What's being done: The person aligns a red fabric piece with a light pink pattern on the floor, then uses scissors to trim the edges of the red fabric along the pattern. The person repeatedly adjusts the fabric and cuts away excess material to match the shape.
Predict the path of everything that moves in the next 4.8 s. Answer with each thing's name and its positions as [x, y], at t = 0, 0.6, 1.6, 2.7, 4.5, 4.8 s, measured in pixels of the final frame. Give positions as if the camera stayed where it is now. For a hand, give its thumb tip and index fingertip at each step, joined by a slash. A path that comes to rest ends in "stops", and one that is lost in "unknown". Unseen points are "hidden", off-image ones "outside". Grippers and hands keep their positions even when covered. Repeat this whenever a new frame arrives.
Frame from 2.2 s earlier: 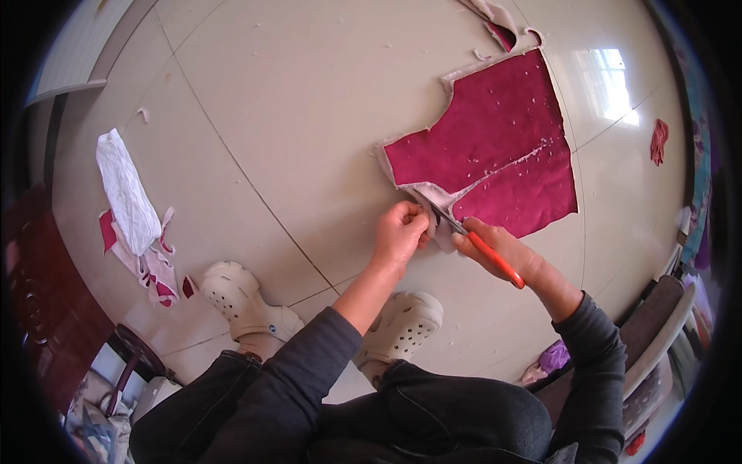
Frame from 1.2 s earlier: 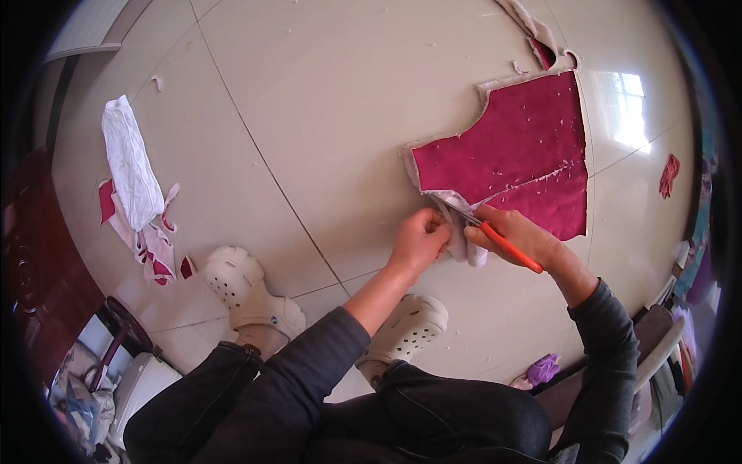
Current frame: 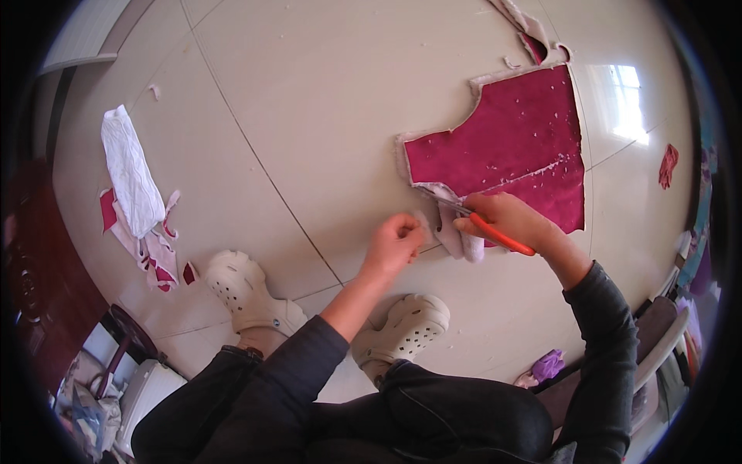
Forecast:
scissors with orange and yellow handles: [475, 219] [486, 282] [499, 284] [517, 295] [508, 289] [507, 291]
red fleece-backed fabric piece: [510, 157] [525, 170] [508, 164] [513, 161] [500, 157] [500, 158]
left hand: [421, 230]/[420, 232] [400, 142]/[388, 127] [412, 225]/[405, 224] [396, 217]/[399, 211] [402, 199]/[397, 188] [401, 200]/[397, 187]
right hand: [460, 226]/[472, 220] [473, 293]/[492, 277] [494, 296]/[508, 286] [449, 228]/[452, 215] [487, 297]/[510, 290] [485, 295]/[508, 288]

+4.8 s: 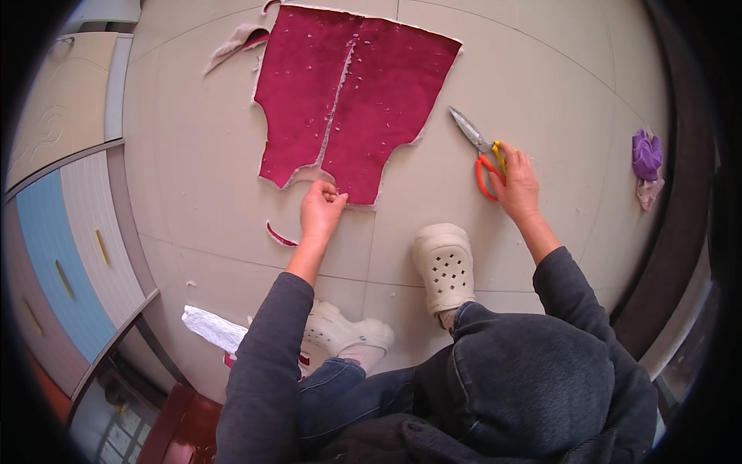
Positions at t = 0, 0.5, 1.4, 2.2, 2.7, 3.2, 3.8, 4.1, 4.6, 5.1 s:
scissors with orange and yellow handles: [483, 154] [485, 154] [468, 243] [355, 281] [350, 252] [348, 245] [347, 249] [353, 273] [375, 279] [367, 279]
red fleece-backed fabric piece: [345, 99] [341, 100] [348, 99] [341, 112] [335, 113] [336, 110] [336, 114] [337, 112] [335, 103] [335, 103]
left hand: [344, 196]/[333, 193] [346, 218]/[353, 208] [346, 193]/[347, 186] [353, 199]/[349, 202] [346, 203]/[343, 207] [344, 204]/[341, 206] [343, 204]/[342, 205] [346, 205]/[344, 206] [334, 194]/[333, 197] [322, 222]/[322, 222]
right hand: [495, 174]/[502, 145] [500, 173]/[500, 139] [476, 248]/[476, 234] [351, 276]/[351, 279] [342, 248]/[342, 254] [341, 238]/[340, 246] [342, 244]/[339, 251] [341, 276]/[352, 274] [382, 295]/[391, 274] [408, 281]/[403, 268]

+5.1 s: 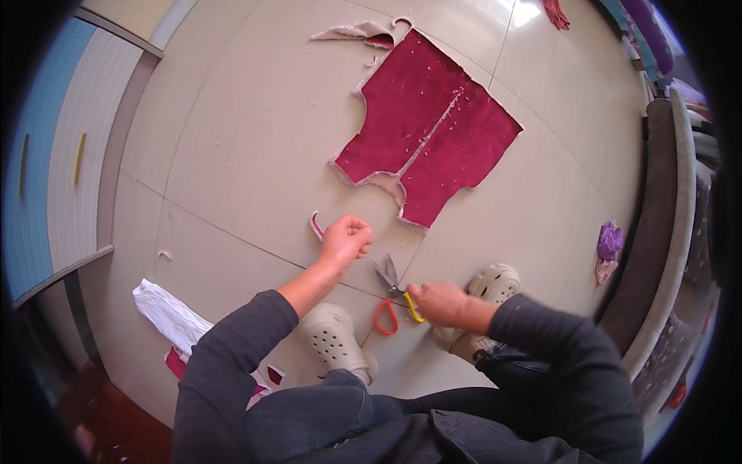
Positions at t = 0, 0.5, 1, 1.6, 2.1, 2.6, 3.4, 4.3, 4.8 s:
red fleece-backed fabric piece: [429, 132] [429, 132] [427, 127] [424, 133] [425, 131] [428, 130] [430, 125] [435, 126] [458, 124]
left hand: [370, 231]/[368, 231] [377, 212]/[375, 202] [394, 201]/[379, 197] [396, 191]/[390, 192] [391, 193]/[377, 188] [392, 190]/[381, 178] [397, 187]/[384, 176] [395, 186]/[385, 177] [396, 187]/[393, 180]
right hand: [425, 306]/[422, 293] [481, 165]/[482, 160] [467, 88]/[469, 79] [462, 86]/[458, 76] [461, 87]/[457, 72] [467, 89]/[456, 80] [463, 78]/[461, 71] [486, 83]/[471, 75] [518, 81]/[510, 76]

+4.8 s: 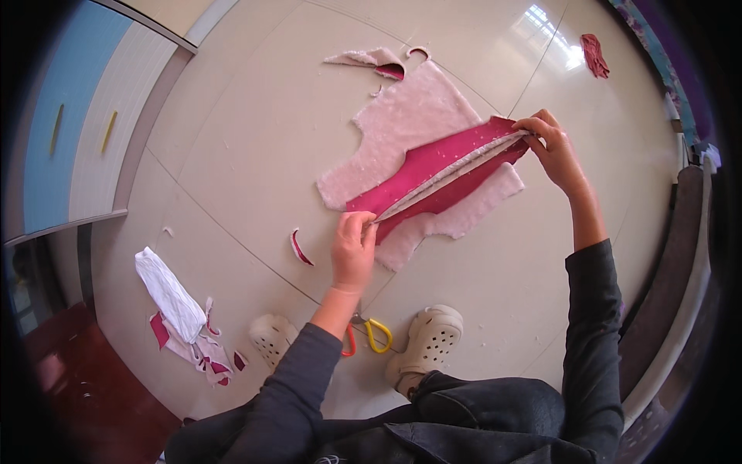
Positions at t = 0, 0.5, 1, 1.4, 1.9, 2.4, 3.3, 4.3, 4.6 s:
red fleece-backed fabric piece: [441, 174] [352, 150] [247, 140] [249, 155] [257, 154] [257, 153] [254, 154] [261, 157] [260, 155]
left hand: [373, 224]/[370, 217] [245, 170]/[242, 163] [228, 229]/[221, 218] [214, 222]/[218, 210] [223, 218]/[222, 215] [232, 220]/[229, 215] [227, 218]/[220, 214] [228, 210]/[223, 208] [229, 210]/[224, 209]
right hand: [526, 134]/[517, 127] [469, 111]/[465, 106] [339, 92]/[323, 85] [297, 197]/[279, 190] [263, 223]/[255, 220] [269, 214]/[263, 211] [260, 215]/[250, 203] [270, 225]/[266, 220] [264, 223]/[260, 220]

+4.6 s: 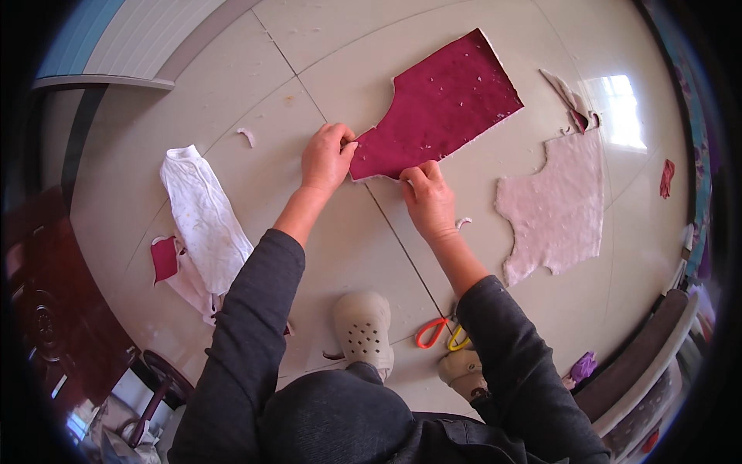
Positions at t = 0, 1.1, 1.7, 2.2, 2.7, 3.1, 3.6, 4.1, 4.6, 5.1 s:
scissors with orange and yellow handles: [445, 328] [445, 328] [445, 328] [445, 328] [445, 328] [445, 328] [445, 328] [450, 322] [450, 317] [450, 313]
left hand: [353, 145]/[348, 142] [347, 140]/[342, 139] [343, 154]/[334, 138] [353, 170]/[348, 146] [370, 167]/[372, 143] [379, 157]/[380, 137] [375, 158]/[375, 137] [347, 170]/[348, 161] [382, 180]/[382, 170] [387, 178]/[388, 166]
right hand: [406, 185]/[405, 180] [401, 188]/[398, 182] [407, 188]/[402, 180] [380, 161]/[370, 138] [380, 169]/[372, 141] [490, 92]/[484, 80] [517, 41]/[510, 36] [451, 341]/[457, 333] [437, 334]/[460, 322] [436, 325]/[464, 317]

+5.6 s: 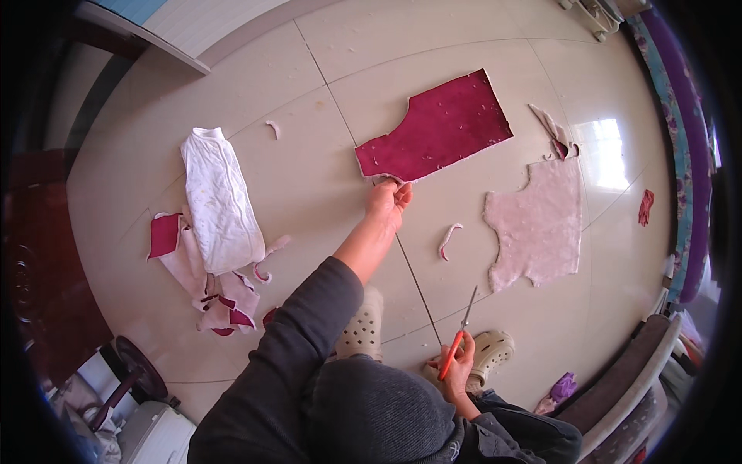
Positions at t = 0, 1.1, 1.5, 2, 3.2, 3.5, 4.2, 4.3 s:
scissors with orange and yellow handles: [460, 336] [423, 307] [414, 312] [408, 313] stops
red fleece-backed fabric piece: [439, 129] [439, 129] [440, 126] [445, 129] [420, 176] [422, 180] [438, 116] [420, 130]
left hand: [394, 178]/[396, 175] [383, 194]/[382, 193] [369, 176]/[375, 161] [367, 171]/[381, 164] [348, 170]/[336, 159] [349, 174]/[342, 167] [332, 135]/[341, 129] [322, 147]/[332, 138]
right hand: [442, 344]/[458, 331] [410, 306]/[412, 299] [406, 326]/[417, 308] [433, 217]/[455, 180] [472, 162]/[477, 146] [481, 166]/[503, 143] [531, 150]/[516, 137] [522, 172]/[505, 153]

